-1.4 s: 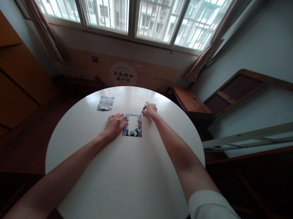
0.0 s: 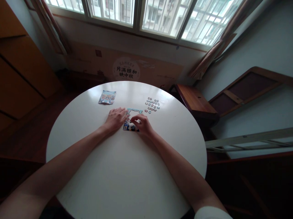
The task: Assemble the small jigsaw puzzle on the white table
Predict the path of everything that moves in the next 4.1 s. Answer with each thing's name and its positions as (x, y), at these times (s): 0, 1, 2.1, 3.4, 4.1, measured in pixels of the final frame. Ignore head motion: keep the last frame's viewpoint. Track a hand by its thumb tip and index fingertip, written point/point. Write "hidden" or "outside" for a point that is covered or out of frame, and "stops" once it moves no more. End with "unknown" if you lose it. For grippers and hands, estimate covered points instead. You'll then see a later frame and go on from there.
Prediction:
small jigsaw piece: (131, 121) (135, 116) (130, 123) hidden hidden
right hand: (131, 121)/(131, 122) (136, 118)/(132, 116) (129, 124)/(128, 123) (152, 118)/(149, 120) (152, 117)/(148, 120)

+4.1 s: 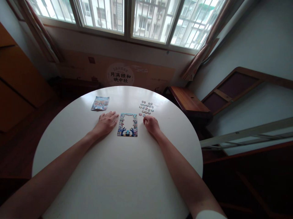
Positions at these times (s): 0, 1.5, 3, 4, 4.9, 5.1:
right hand: (147, 120)/(144, 124) (147, 121)/(143, 124) (146, 120)/(143, 124) (144, 119)/(140, 120) (140, 122)/(134, 121) (140, 122)/(134, 122)

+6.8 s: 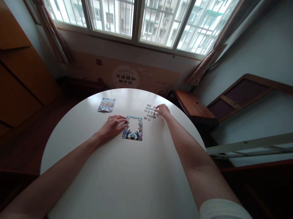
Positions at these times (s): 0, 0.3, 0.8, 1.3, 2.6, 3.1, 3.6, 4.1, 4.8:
small jigsaw piece: (155, 109) (154, 110) (155, 109) (156, 108) (132, 130) stops
right hand: (156, 111)/(156, 109) (155, 112)/(155, 110) (154, 112)/(156, 110) (156, 110)/(156, 108) (132, 130)/(133, 130) (132, 132)/(132, 131) (133, 131)/(133, 129) (140, 121)/(139, 122) (142, 120)/(140, 121)

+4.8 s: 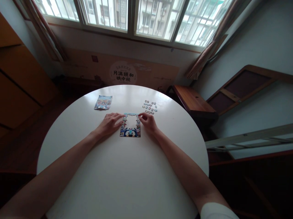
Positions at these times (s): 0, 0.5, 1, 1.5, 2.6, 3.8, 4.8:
right hand: (140, 117)/(138, 117) (165, 113)/(165, 109) (162, 113)/(161, 112) (161, 113)/(161, 112) (161, 113)/(160, 112) (161, 113)/(160, 112) (153, 114)/(153, 113)

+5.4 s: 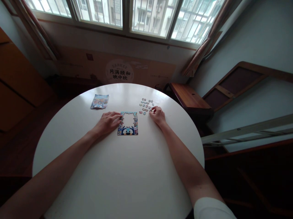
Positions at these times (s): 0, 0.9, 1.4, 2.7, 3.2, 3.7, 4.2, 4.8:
small jigsaw piece: (151, 111) (151, 110) (133, 115) (128, 126) stops
right hand: (151, 112)/(152, 110) (152, 111)/(151, 110) (135, 115)/(135, 115) (129, 126)/(128, 127) (135, 120)/(130, 123) (144, 118)/(141, 122) stops

